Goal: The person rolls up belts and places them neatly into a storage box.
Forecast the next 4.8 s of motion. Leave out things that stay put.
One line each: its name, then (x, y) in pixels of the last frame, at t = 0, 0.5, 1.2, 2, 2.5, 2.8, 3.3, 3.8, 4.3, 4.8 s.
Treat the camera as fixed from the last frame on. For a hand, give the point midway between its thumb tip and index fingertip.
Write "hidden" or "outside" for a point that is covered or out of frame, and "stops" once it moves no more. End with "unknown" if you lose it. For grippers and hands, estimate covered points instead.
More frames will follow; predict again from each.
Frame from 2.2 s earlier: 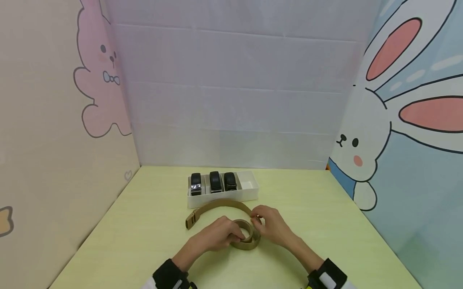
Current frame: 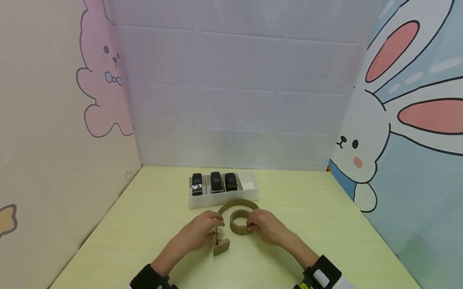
tan belt: (238, 221) (238, 221) (237, 224) (239, 218) (238, 222) (236, 227) (237, 229) (238, 232) (239, 233) (246, 237)
left hand: (217, 230) (231, 252) (241, 235) (238, 231) (235, 233) (233, 234) (231, 236) (233, 239) (236, 242) (242, 247)
right hand: (248, 228) (247, 227) (243, 230) (229, 244) (239, 249) (260, 235) (277, 222) (281, 219) (273, 219) (258, 224)

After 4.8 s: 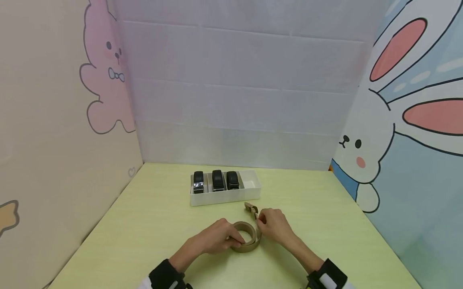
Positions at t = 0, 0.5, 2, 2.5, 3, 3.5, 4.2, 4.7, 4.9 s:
tan belt: (247, 235) (247, 236) (250, 224) (250, 220) (248, 215) (251, 205) (253, 175) stops
left hand: (243, 246) (245, 247) (239, 214) (242, 211) (245, 211) (249, 203) (252, 175) (249, 176) (248, 178)
right hand: (259, 223) (246, 221) (253, 215) (254, 208) (255, 205) (256, 198) (256, 174) stops

